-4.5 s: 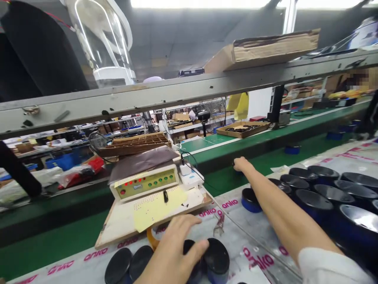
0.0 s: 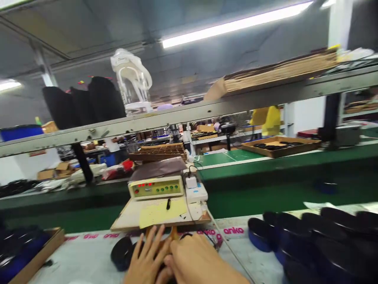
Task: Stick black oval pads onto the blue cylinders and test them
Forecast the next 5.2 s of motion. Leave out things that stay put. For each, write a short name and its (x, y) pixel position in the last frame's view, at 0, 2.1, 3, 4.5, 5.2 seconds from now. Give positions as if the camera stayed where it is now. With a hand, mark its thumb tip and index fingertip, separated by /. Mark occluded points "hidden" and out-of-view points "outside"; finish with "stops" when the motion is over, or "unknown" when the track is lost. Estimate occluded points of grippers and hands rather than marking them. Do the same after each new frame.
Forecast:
black test cable with plug: hidden (174, 224) (157, 216) (205, 239) (166, 231)
blue cylinder with black top: (122, 252) (75, 252) (82, 250) stops
blue cylinder with black top: hidden (136, 257) (124, 275) (101, 251) (101, 251)
blue cylinder with black top: hidden hidden hidden (185, 244) (148, 235)
left hand: (165, 260)/(168, 240) (91, 256)/(91, 233) outside/(119, 263) (167, 230)/(181, 221) (143, 216)/(163, 223)
right hand: (173, 267)/(174, 262) (162, 211)/(178, 211) (110, 280)/(116, 271) (188, 261)/(188, 226) (161, 239)/(169, 256)

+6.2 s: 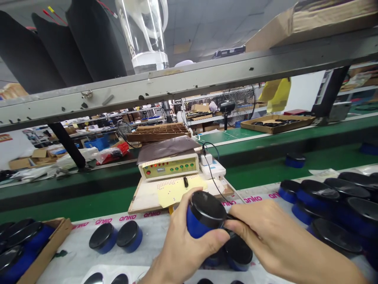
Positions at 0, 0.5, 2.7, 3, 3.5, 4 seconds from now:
black test cable with plug: (227, 211) (228, 215) (237, 186) (218, 211) (216, 218) (219, 218)
blue cylinder with black top: (206, 215) (208, 206) (202, 219) (200, 208) (204, 216) (198, 213)
left hand: (225, 228)/(202, 190) (207, 230)/(229, 228) (197, 209)/(210, 204) (182, 187)/(214, 197) (186, 193)/(204, 187) (204, 217)/(190, 186)
right hand: (228, 219)/(245, 237) (215, 213)/(213, 219) (232, 191)/(222, 198) (221, 214)/(225, 230) (220, 231)/(228, 245) (223, 223)/(234, 242)

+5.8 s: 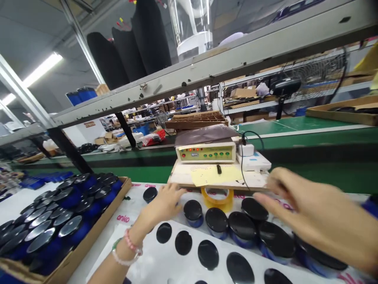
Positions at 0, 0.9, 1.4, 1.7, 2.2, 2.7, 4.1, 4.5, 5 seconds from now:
black test cable with plug: (247, 183) (212, 209) (205, 213) (266, 191) (264, 200) (283, 198) (265, 202) (247, 213) (282, 209)
blue cylinder with black top: (217, 222) (205, 219) (196, 231) (131, 204) (139, 207) stops
blue cylinder with black top: (193, 212) (193, 212) (193, 212) (193, 212) (193, 211) (214, 221) stops
blue cylinder with black top: (242, 229) (242, 229) (242, 229) (242, 229) (236, 224) (234, 229) (237, 236) stops
blue cylinder with black top: (276, 241) (276, 241) (276, 241) (276, 241) (276, 241) (276, 241) (274, 238) (226, 230) (150, 221)
left hand: (184, 206)/(192, 193) (204, 249)/(197, 194) (192, 248)/(189, 202) (137, 208)/(128, 199) (195, 221)/(195, 200) (198, 236)/(195, 232) (251, 264)/(239, 213) (248, 264)/(239, 200) (155, 226)/(154, 207)
right hand: (258, 195)/(280, 198) (205, 224)/(202, 215) (193, 222)/(197, 210) (249, 196)/(255, 198) (232, 232)/(236, 228) (275, 201)/(291, 209) (268, 232)/(277, 232) (227, 219)/(234, 220) unknown

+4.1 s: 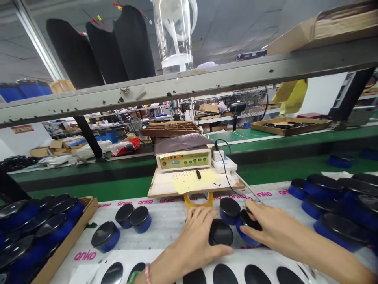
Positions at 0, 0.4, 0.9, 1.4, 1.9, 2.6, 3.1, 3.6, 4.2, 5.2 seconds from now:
black test cable with plug: (239, 197) (230, 210) (252, 201) (269, 194) (263, 200) (298, 217) (283, 207) (232, 193) (222, 186) (244, 177)
blue cylinder with black top: (249, 227) (217, 231) (130, 245) (125, 237) (135, 236) stops
blue cylinder with black top: (268, 228) (268, 228) (268, 228) (268, 228) (242, 225) (249, 234) stops
blue cylinder with black top: hidden hidden hidden hidden hidden (336, 225) (248, 214) (214, 192) (206, 178) (230, 172)
left hand: (236, 257)/(221, 212) (239, 257)/(225, 199) (137, 251)/(134, 226) (128, 239)/(123, 216) (183, 248)/(182, 214) (206, 229)/(209, 210) (233, 193)/(243, 189) (215, 181)/(214, 178) (214, 190)/(213, 169) (226, 178)/(223, 151)
right hand: (244, 224)/(250, 221) (216, 220)/(220, 219) unknown

